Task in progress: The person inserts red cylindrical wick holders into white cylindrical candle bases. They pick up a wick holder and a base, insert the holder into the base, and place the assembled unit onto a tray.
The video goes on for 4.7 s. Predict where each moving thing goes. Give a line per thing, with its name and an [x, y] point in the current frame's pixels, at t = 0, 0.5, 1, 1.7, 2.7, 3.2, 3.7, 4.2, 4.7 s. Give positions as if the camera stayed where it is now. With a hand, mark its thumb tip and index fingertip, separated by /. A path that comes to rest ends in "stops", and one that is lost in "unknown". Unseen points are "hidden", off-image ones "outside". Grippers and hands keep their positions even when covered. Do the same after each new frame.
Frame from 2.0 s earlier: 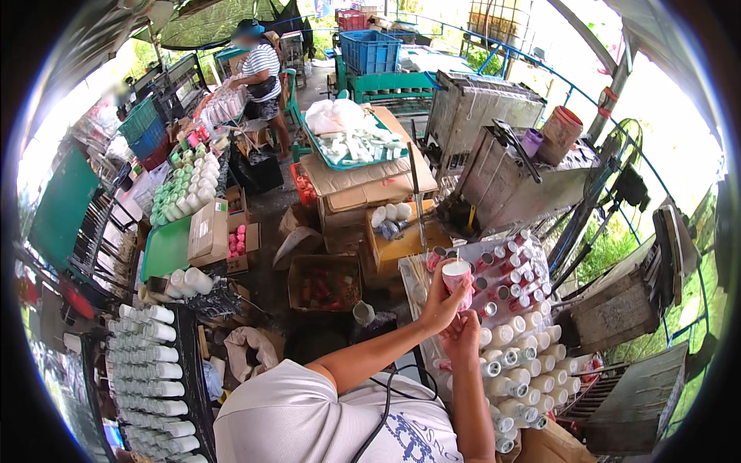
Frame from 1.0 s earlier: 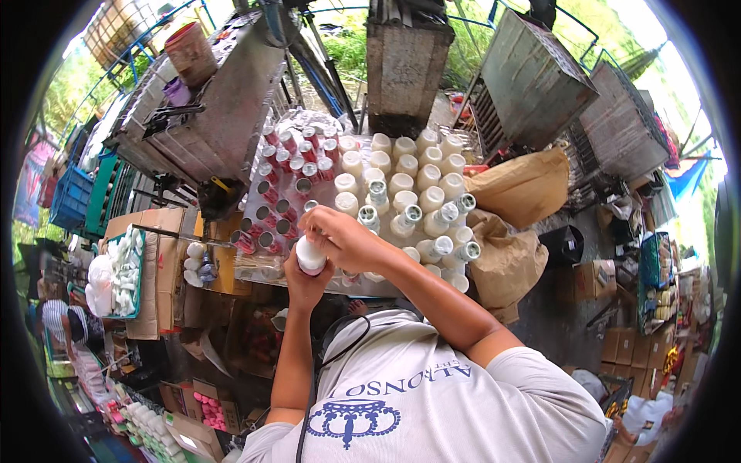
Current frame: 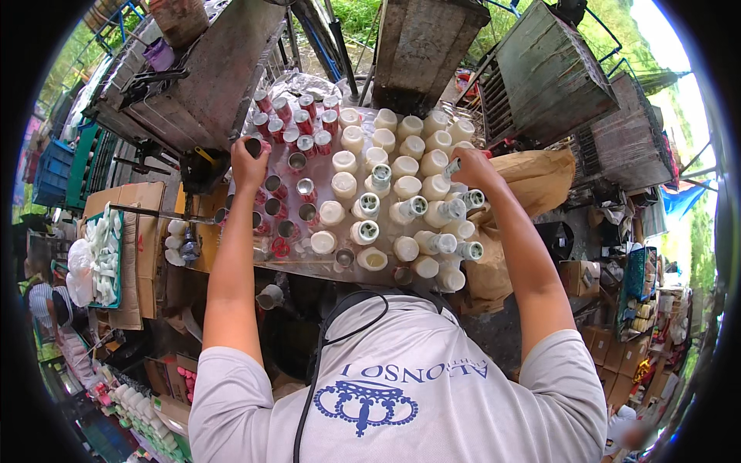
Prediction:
red metal can mold: [254, 149] [271, 151] [277, 152] [271, 149] stops
white candle with green leaf pattern: [452, 167] [436, 184] [439, 182] [442, 182] [407, 184] stops
left hand: [266, 150]/[250, 139] [273, 158]/[267, 141] [274, 159]/[271, 142] [275, 151]/[263, 133] [265, 205]/[255, 192] [266, 203]/[256, 190] [309, 152]/[305, 138] [304, 151]/[303, 143] [308, 152]/[301, 134]
right hand: [455, 174]/[453, 155] [450, 191]/[448, 170] [462, 188]/[469, 163] [450, 185]/[455, 171] [416, 191]/[414, 172] [425, 179]/[432, 161] [422, 185]/[427, 174] [393, 195]/[395, 183] [385, 200]/[387, 189]

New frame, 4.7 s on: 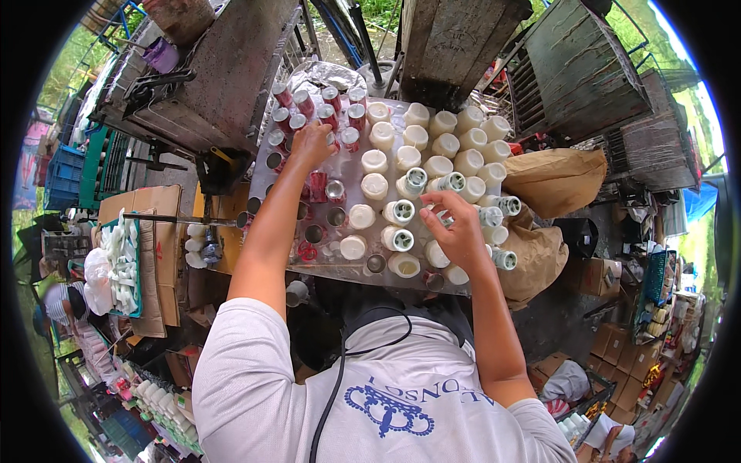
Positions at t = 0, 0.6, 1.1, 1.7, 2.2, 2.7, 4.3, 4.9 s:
red metal can mold: [329, 141] [330, 209] [378, 248] [387, 248] [363, 291] [407, 386] [331, 423] [333, 425]
flat white wax scrap: hidden [327, 192] [411, 217] [434, 207] [381, 263] [391, 373] [325, 417] [309, 407]
left hand: [335, 148]/[327, 129] [315, 189]/[342, 185] [384, 246]/[377, 231] [390, 260]/[389, 238] [384, 300]/[362, 273] [425, 379]/[407, 377] [344, 415]/[324, 415] [344, 421]/[325, 422]
right hand: [425, 213]/[426, 199] [396, 205]/[398, 172] [389, 228]/[389, 192] [409, 208]/[394, 191] [367, 270]/[357, 250] [388, 380]/[376, 374] [334, 421]/[318, 417] [309, 411]/[310, 405]

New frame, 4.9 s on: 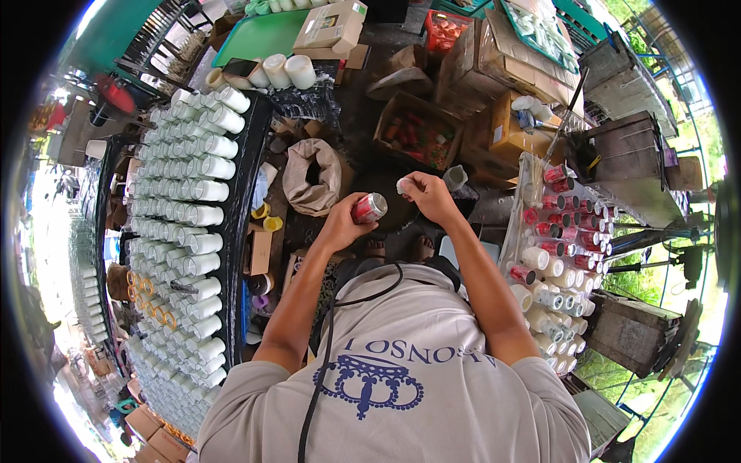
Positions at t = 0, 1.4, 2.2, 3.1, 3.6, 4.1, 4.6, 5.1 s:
red metal can mold: [369, 208] [362, 205] [453, 210] [507, 184] [594, 239] [575, 251] stops
white candle with green leaf pattern: [379, 205] [363, 200] [447, 207] [617, 314] [583, 363] [563, 372] [597, 355] [588, 357]
red metal can mold: [569, 251] [569, 251] [569, 251] [569, 251] [569, 251] [569, 250] [568, 249] [587, 243]
left hand: [376, 224]/[371, 197] [354, 177]/[360, 185] [438, 175]/[455, 192] [506, 173]/[502, 176] [584, 245]/[592, 227] [566, 252]/[578, 241] [557, 250]/[566, 240] [590, 232]/[589, 230]
right hand: [403, 184]/[402, 185] [369, 214]/[368, 208] [450, 227]/[466, 202] [624, 324]/[624, 314] [591, 366]/[588, 359] [569, 373]/[567, 371] [594, 348]/[599, 357] [587, 356]/[588, 363]

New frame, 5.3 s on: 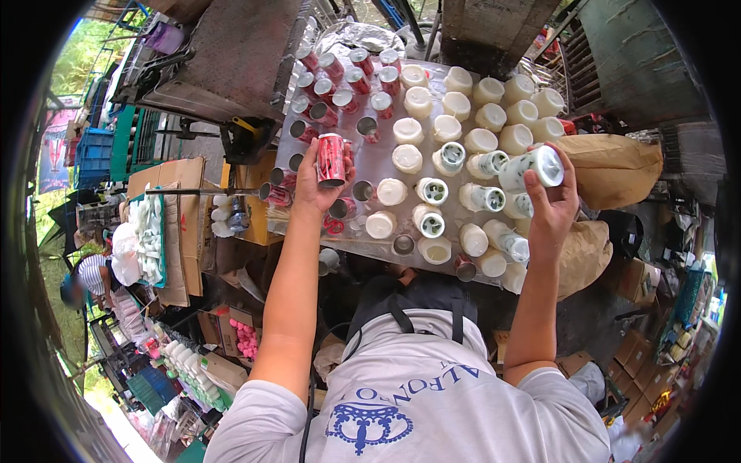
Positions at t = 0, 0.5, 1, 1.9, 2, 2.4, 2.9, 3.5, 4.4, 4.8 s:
white candle with green leaf pattern: [530, 170] [526, 181] [522, 175] [448, 116] [446, 122] [441, 125] stops
red metal can mold: [331, 160] [352, 163] [360, 157] stops
red metal can mold: [382, 104] [382, 104] [382, 104] [382, 104] [382, 104] [382, 104] [382, 104] [378, 102] [313, 179] [292, 187]
left hand: [314, 140]/[336, 141] [348, 146]/[354, 143] [368, 161]/[352, 144] [361, 203]/[344, 183] [358, 207]/[341, 188] [353, 208]/[337, 192] [382, 191]/[367, 175] [355, 210]/[342, 194] [296, 167]/[299, 158] [261, 175]/[280, 169]
right hand: [525, 172]/[545, 145] [509, 185]/[534, 153] [504, 184]/[528, 155] [460, 127]/[449, 101] [461, 129]/[448, 104] [460, 129]/[448, 103] [413, 104]/[406, 78] [385, 102]/[374, 91] [349, 200]/[346, 171] [349, 206]/[354, 176]

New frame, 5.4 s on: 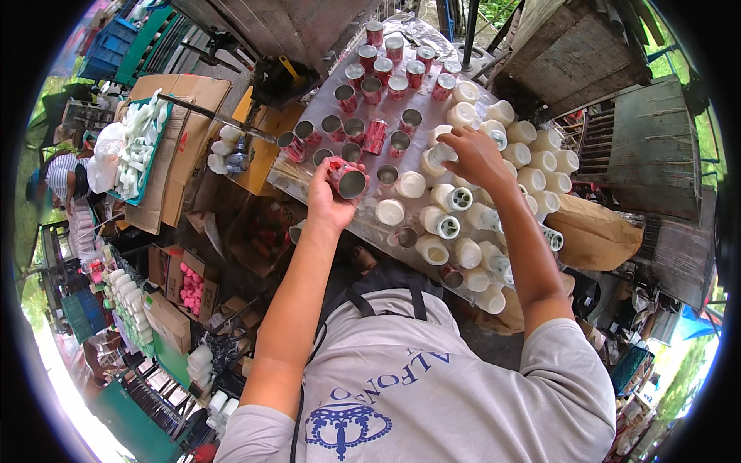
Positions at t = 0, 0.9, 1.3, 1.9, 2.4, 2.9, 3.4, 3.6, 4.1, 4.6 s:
red metal can mold: [346, 179] [428, 93] [427, 105] stops
red metal can mold: [397, 88] [397, 88] [397, 88] [399, 87] [354, 157] [338, 160] [335, 156] [285, 143] [303, 164] [298, 178]
white candle with green leaf pattern: hidden hidden hidden hidden [375, 170] [362, 182] [365, 177] [362, 182] [402, 205] [451, 159]
left hand: [324, 158]/[341, 158] [350, 146]/[372, 153] [329, 170]/[344, 170] [323, 171]/[337, 169] [327, 137]/[356, 137] [332, 136]/[334, 135] [319, 129]/[324, 130] [264, 117]/[278, 118] [278, 137]/[294, 141] [269, 156]/[289, 154]
right hand: [448, 162]/[441, 140] [429, 110]/[427, 85] [437, 112]/[429, 95] [398, 97]/[402, 80] [385, 172]/[374, 141] [363, 193]/[363, 199] [366, 186]/[365, 165] [386, 194]/[374, 177] [440, 220]/[385, 200] [444, 183]/[461, 153]

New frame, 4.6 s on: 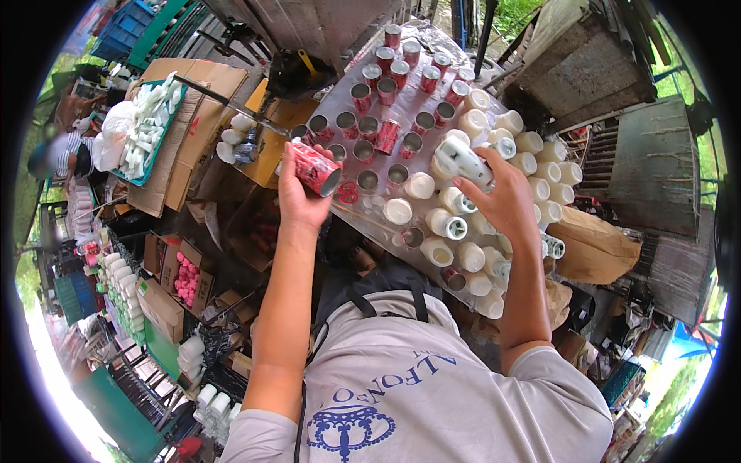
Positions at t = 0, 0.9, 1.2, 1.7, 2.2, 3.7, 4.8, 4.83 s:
red metal can mold: [314, 168] [377, 188] [383, 168] [331, 246] [289, 322] [295, 336] [307, 327] [307, 327]
white candle with green leaf pattern: [464, 162] [423, 185] stops
left hand: [285, 145]/[306, 145] [368, 171]/[367, 158] [398, 180]/[375, 148] [332, 237]/[328, 219] [274, 315]/[278, 304] [270, 320]/[277, 317] [291, 306]/[299, 307] [291, 306]/[300, 307]
right hand: [458, 184]/[475, 156] [430, 199]/[429, 171] [415, 170]/[418, 153] [334, 226]/[339, 222] [280, 305]/[280, 299] [283, 323]/[286, 323] [403, 240]/[402, 232] [403, 239]/[401, 231]

